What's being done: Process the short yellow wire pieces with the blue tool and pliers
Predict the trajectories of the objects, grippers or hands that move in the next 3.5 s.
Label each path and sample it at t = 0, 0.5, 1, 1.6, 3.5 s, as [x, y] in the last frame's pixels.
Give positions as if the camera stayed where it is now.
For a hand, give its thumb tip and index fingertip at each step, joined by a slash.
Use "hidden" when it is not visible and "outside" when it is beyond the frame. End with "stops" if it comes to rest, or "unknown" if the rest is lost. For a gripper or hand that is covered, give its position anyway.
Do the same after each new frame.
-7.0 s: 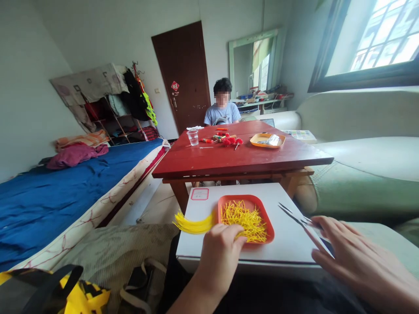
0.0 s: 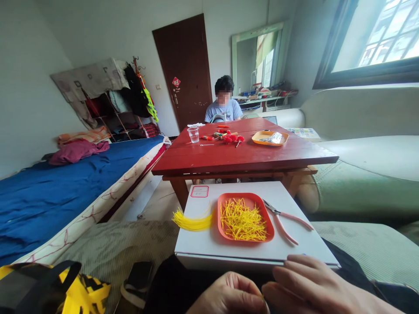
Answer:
blue-handled tool: [295, 271] [301, 262] [308, 253] [286, 272] hidden
short yellow wire piece: [266, 304] [263, 297] [269, 291] [255, 271] [244, 261]
left hand: [265, 310]/[262, 309] [256, 313]/outside [267, 303]/[269, 298] [252, 274]/[250, 280] [240, 258]/[246, 275]
right hand: [287, 302]/[272, 300] [306, 304]/[285, 309] [303, 300]/outside [266, 285]/[275, 294] [262, 274]/[245, 269]

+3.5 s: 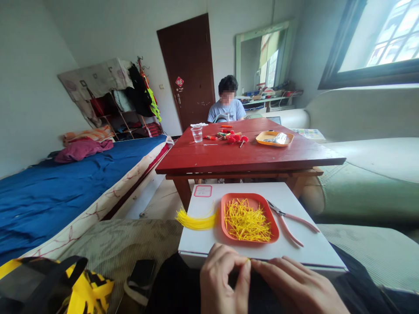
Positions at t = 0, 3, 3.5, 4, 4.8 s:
pink-handled pliers: [289, 221] [313, 228] [321, 226] [330, 224] [290, 224]
blue-handled tool: hidden [315, 223] hidden hidden [298, 214]
short yellow wire piece: [249, 261] [252, 273] [247, 262] [243, 252] hidden
left hand: [245, 258]/[251, 275] [258, 280]/[244, 293] unknown
right hand: [267, 275]/[250, 269] [310, 235]/[301, 232] unknown

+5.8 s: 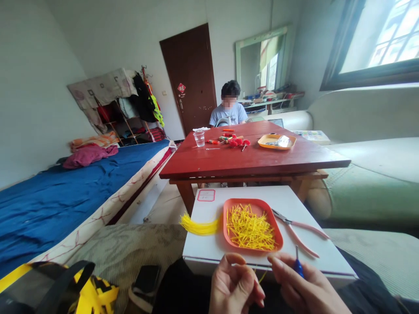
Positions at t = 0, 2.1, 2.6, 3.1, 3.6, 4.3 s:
short yellow wire piece: [261, 278] [273, 307] [274, 310] [268, 301] [270, 293] [264, 283]
left hand: [251, 270]/[244, 263] outside outside [255, 292]/[257, 300] [267, 301]/[261, 305] [265, 290]/[263, 287]

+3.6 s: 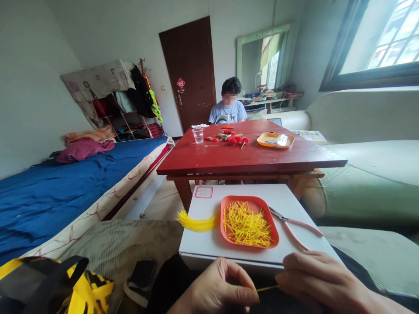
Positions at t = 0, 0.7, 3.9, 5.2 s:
blue-handled tool: hidden [283, 266] [256, 267] hidden
short yellow wire piece: [265, 289] [259, 279] [244, 258] [247, 266]
left hand: [262, 297]/[256, 300] [260, 285]/[259, 283] [243, 256]/[241, 274] [247, 276]/[245, 274]
right hand: [295, 285]/[281, 295] [259, 290]/[271, 291] [258, 275]/[247, 269] unknown

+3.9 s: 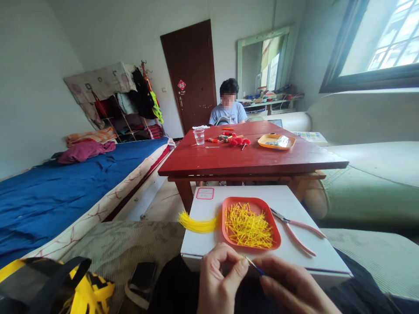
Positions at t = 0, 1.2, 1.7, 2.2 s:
blue-handled tool: [259, 270] hidden hidden [286, 281]
short yellow wire piece: [247, 260] [250, 268] [252, 273] [266, 279]
left hand: [246, 258]/[244, 276] [250, 278]/[248, 276] [242, 273]/[248, 284] [245, 283]/[246, 302]

